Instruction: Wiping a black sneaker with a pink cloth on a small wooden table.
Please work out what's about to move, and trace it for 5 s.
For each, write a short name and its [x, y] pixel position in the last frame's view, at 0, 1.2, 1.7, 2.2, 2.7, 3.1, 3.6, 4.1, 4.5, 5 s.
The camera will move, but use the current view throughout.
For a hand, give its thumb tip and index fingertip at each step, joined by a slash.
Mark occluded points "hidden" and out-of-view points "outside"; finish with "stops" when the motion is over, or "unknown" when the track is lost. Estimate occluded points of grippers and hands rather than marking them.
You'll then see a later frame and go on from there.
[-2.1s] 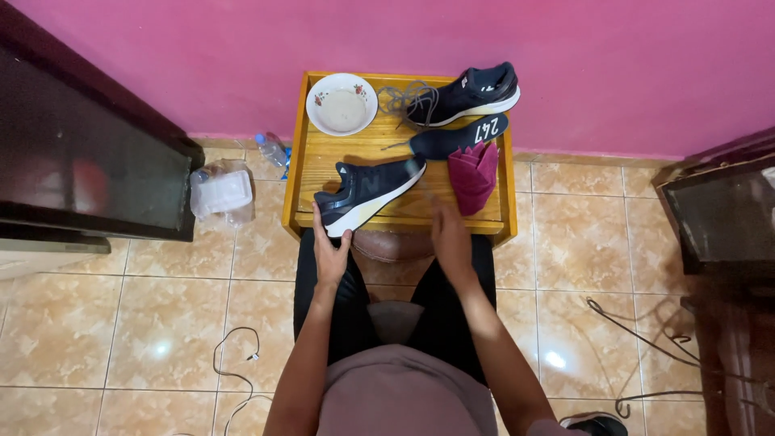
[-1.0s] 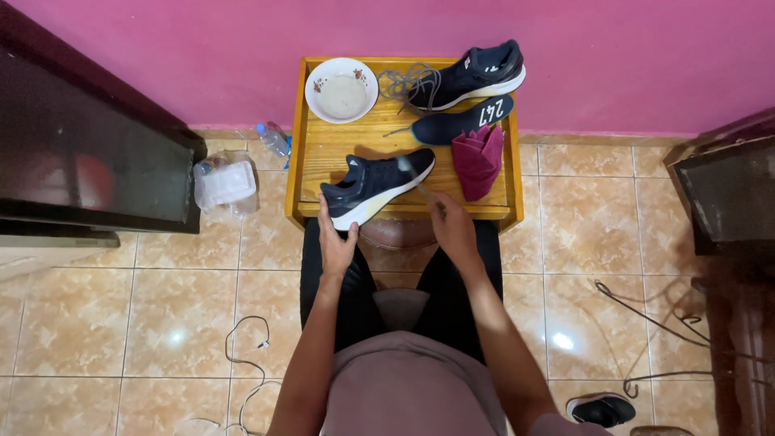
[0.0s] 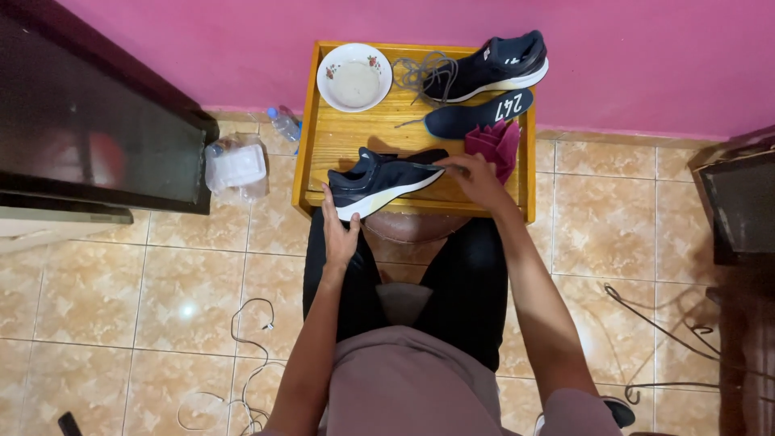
toothbrush: [436, 167] [413, 200] [401, 201] [442, 184] [437, 203] [444, 205] [435, 205] [418, 206] [400, 208] [442, 199]
left hand: [356, 208]/[319, 178] [357, 209]/[318, 183] [356, 207]/[317, 181] [362, 212]/[323, 182] [358, 216]/[331, 186] [348, 209]/[334, 181] [377, 176]/[375, 176] [375, 177]/[377, 178] [374, 179]/[377, 176] [376, 193]/[378, 181]
right hand: [447, 166]/[433, 162] [422, 226]/[419, 216] [409, 226]/[404, 217] [447, 211]/[443, 202] [441, 224]/[438, 213] [451, 223]/[449, 213] [441, 227]/[439, 213] [421, 230]/[421, 215] [402, 228]/[400, 209] [450, 220]/[446, 208]

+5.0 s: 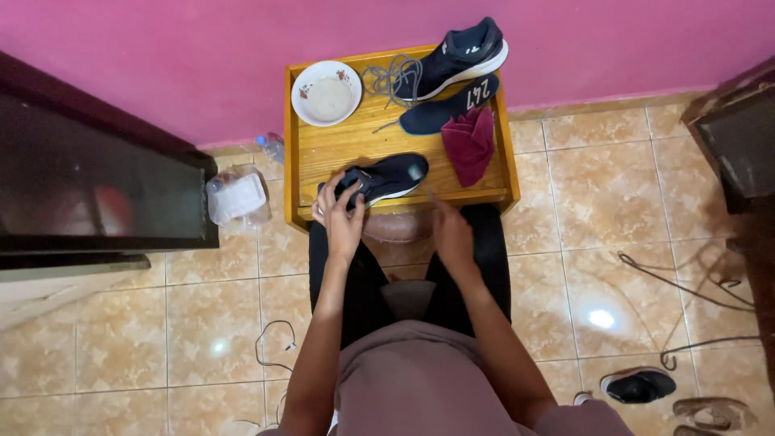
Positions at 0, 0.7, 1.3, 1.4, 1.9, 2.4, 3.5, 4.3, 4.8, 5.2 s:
black sneaker with white sole: [374, 182] [372, 182] [352, 168] [349, 167] [349, 169] [353, 172] stops
toothbrush: [427, 193] [424, 198] [378, 185] [383, 179] [379, 177] [416, 154] [385, 167] [361, 177] [355, 178] [355, 178]
left hand: [362, 197]/[362, 185] [359, 212]/[315, 178] [337, 190]/[305, 187] [336, 190]/[305, 188] [336, 193]/[304, 187] [341, 196]/[303, 186] [344, 197]/[298, 186] stops
right hand: [438, 211]/[433, 200] [429, 219]/[424, 210] [389, 212]/[383, 195] [399, 201]/[389, 183] [400, 200]/[391, 183] [424, 170]/[420, 159] [396, 179]/[396, 173] [376, 193]/[372, 180] stops

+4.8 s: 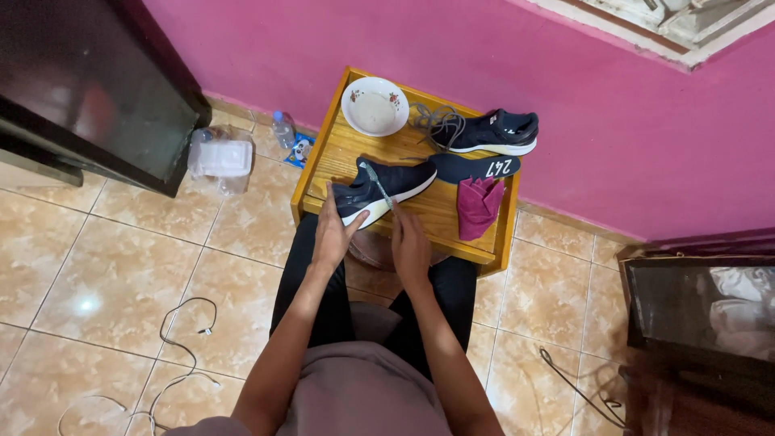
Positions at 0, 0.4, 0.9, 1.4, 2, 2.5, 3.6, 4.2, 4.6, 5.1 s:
black sneaker with white sole: [381, 189] [381, 189] [382, 192] [383, 193] [384, 194] [388, 195] [390, 199] stops
toothbrush: [384, 194] [383, 193] [389, 195] [390, 197] [382, 205] [387, 215] [384, 226] [384, 212] [384, 217] [378, 224]
left hand: [370, 209]/[325, 180] [370, 211]/[325, 183] [371, 215]/[327, 184] [371, 215]/[326, 185] [373, 214]/[326, 179] [377, 219]/[359, 178] [376, 234]/[381, 177] stops
right hand: [395, 219]/[393, 200] [395, 217]/[393, 199] [394, 219]/[395, 202] [395, 218]/[396, 202] [388, 228]/[389, 211] [392, 238]/[392, 221] [387, 258]/[389, 237] [380, 247]/[384, 227] [376, 248]/[380, 233] [374, 260]/[380, 238]

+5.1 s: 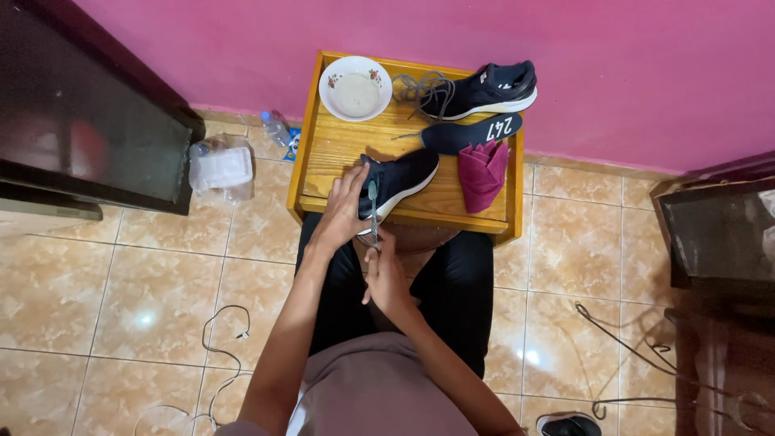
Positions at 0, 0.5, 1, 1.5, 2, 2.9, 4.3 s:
toothbrush: [374, 216] [374, 195] [406, 185] [430, 173] [408, 179] [396, 162] [396, 164]
right hand: [376, 253]/[379, 229] [374, 231]/[382, 206] [422, 206]/[412, 189] [458, 183]/[444, 174] [434, 170]/[418, 173] [417, 150]/[410, 156] [409, 144]/[408, 154]

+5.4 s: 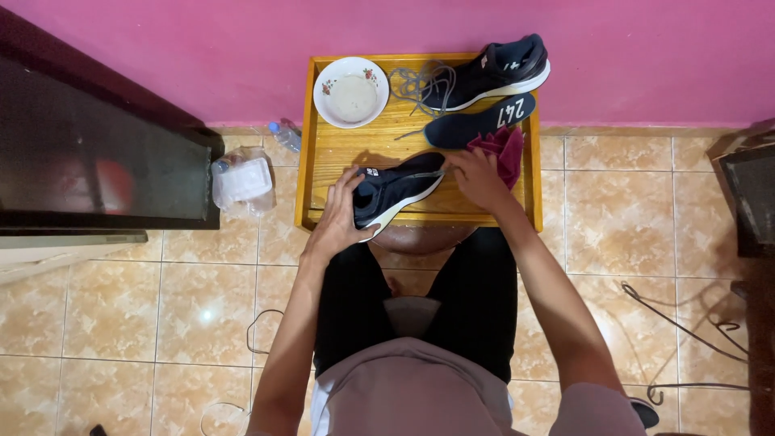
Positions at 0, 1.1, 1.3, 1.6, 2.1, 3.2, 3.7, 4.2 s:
black sneaker with white sole: [394, 190] [382, 201] stops
toothbrush: [431, 173] [415, 223] [409, 220] [401, 217] [392, 217] [418, 226] [411, 227] [416, 220]
left hand: [377, 230]/[365, 175] [368, 215]/[378, 212] [366, 216]/[372, 211] [374, 222]/[372, 213] [374, 221]/[362, 214] [375, 219]/[362, 217] [362, 202]/[360, 200] [369, 217]/[357, 206]
right hand: [453, 166]/[437, 163] [436, 244]/[425, 228] [433, 237]/[420, 220] [426, 228]/[409, 218] [417, 229]/[403, 220] [444, 239]/[429, 228] [435, 245]/[424, 231] [436, 243]/[427, 227]

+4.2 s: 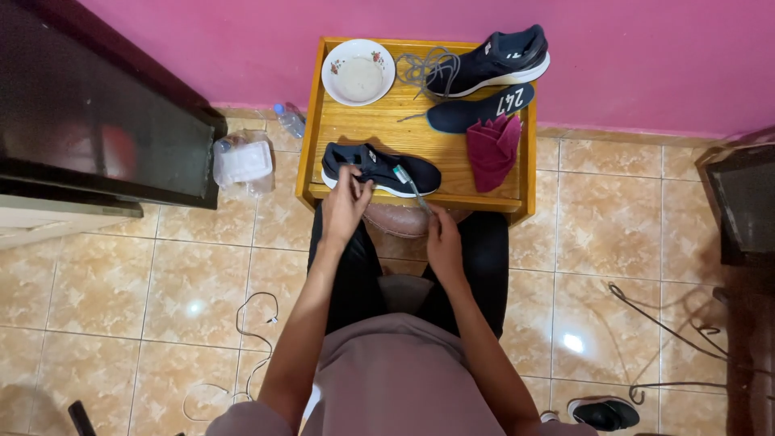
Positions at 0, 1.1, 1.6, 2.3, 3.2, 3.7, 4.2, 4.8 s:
toothbrush: [415, 193] [421, 204] [435, 209] [412, 200] [432, 197] [403, 176] [396, 178] [367, 178]
left hand: [370, 186]/[360, 175] [377, 187]/[372, 196] [378, 183]/[360, 161] [386, 178]/[365, 167] [371, 198]/[333, 146] [364, 175]/[312, 157] [367, 191]/[322, 166] [363, 194]/[323, 162]
right hand: [433, 215]/[426, 200] [443, 215]/[430, 204] [453, 226]/[445, 213] [411, 225]/[413, 210] [431, 220]/[431, 208] [409, 205]/[405, 194] [400, 201]/[398, 182] [395, 169]/[377, 171]

